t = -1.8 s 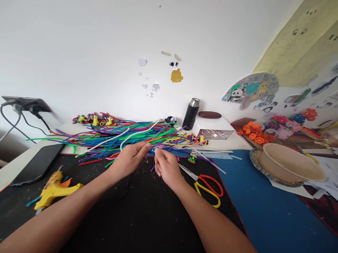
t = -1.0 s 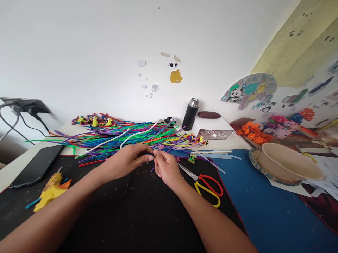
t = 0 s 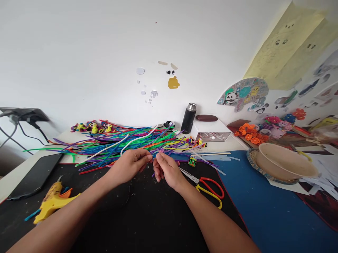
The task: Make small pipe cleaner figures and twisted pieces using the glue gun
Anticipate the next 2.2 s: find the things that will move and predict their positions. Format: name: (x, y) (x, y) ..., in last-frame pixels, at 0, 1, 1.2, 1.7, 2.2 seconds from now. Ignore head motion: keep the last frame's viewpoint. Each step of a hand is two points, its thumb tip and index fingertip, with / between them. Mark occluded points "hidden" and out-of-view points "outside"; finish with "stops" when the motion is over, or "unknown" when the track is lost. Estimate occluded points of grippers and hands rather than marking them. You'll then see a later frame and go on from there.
left hand: (155, 155)/(145, 167) (158, 159)/(150, 170) (156, 160)/(155, 167) (152, 159)/(149, 166) (154, 146)/(150, 144)

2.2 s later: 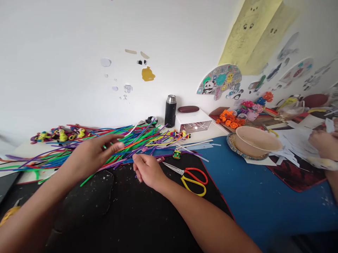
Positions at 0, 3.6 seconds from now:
yellow pipe cleaner figure with red and purple hat: (184, 135) (194, 135)
left hand: (130, 146)/(128, 144) (191, 133)/(191, 130)
right hand: (132, 155)/(135, 170) (129, 193)/(137, 189)

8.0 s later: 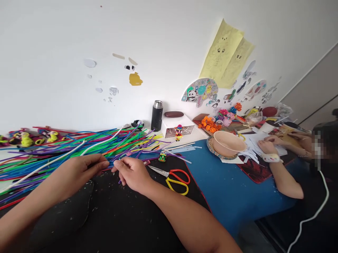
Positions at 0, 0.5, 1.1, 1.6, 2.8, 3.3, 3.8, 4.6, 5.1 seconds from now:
blue pipe cleaner: (111, 164) (119, 160) stops
right hand: (114, 160)/(112, 172) (121, 156)/(123, 170) (124, 152)/(125, 166) (121, 155)/(121, 170) (121, 156)/(121, 170) (119, 158)/(121, 172) (121, 156)/(123, 171) (121, 156)/(125, 170) (119, 157)/(122, 172)

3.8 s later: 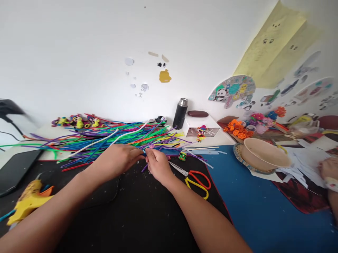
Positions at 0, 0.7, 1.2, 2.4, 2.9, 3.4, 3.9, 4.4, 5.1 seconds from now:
right hand: (146, 147)/(147, 161) (146, 147)/(148, 160) (145, 148)/(145, 162) (145, 149)/(146, 162) (141, 152)/(144, 166) (146, 147)/(146, 162) (144, 149)/(146, 164) (152, 142)/(146, 155) (147, 145)/(144, 158)

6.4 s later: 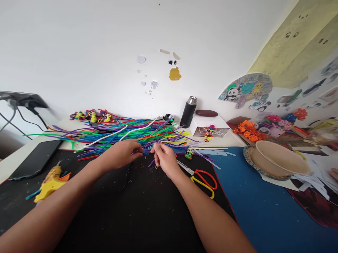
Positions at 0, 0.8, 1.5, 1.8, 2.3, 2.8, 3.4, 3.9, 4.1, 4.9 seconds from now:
blue pipe cleaner: (147, 151) (147, 162) stops
left hand: (142, 153)/(141, 156) (140, 144)/(135, 147) (130, 139)/(128, 139) (130, 141)/(128, 142) (130, 134)/(132, 135) (131, 136)/(132, 137) (134, 130)/(133, 132) (135, 134)/(133, 137) (134, 135)/(133, 138) (128, 120)/(128, 120)
right hand: (153, 143)/(152, 153) (153, 142)/(152, 153) (150, 146)/(150, 156) (148, 149)/(148, 158) (145, 153)/(145, 162) (142, 157)/(142, 164) (139, 161)/(140, 168) (135, 165)/(141, 171) (135, 166)/(139, 171) (132, 169)/(137, 172)

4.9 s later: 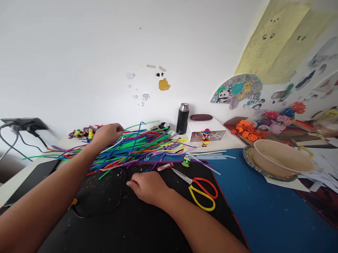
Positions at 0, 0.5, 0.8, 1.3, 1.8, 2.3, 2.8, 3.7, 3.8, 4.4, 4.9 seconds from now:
green pipe cleaner: (133, 131) (139, 131) (128, 126) (150, 142) (148, 153) (149, 150) (148, 153) (135, 171) (135, 172) (133, 173) (143, 158)
left hand: (122, 133)/(123, 133) (122, 135)/(122, 135) (112, 128)/(111, 129) (136, 148)/(135, 149) (134, 161)/(133, 164) (142, 148)/(143, 145) (149, 151)/(144, 161) (144, 158)/(134, 166) (142, 159)/(134, 167) (142, 163)/(140, 166) (143, 155)/(141, 156)
right hand: (127, 184)/(133, 186) (126, 184)/(134, 187) (126, 185)/(133, 187) (135, 166)/(137, 173) (152, 148)/(153, 159) (156, 145)/(158, 157) (151, 149)/(152, 160) (135, 166)/(137, 175) (135, 167)/(135, 176) (133, 167)/(134, 176) (144, 153)/(145, 165)

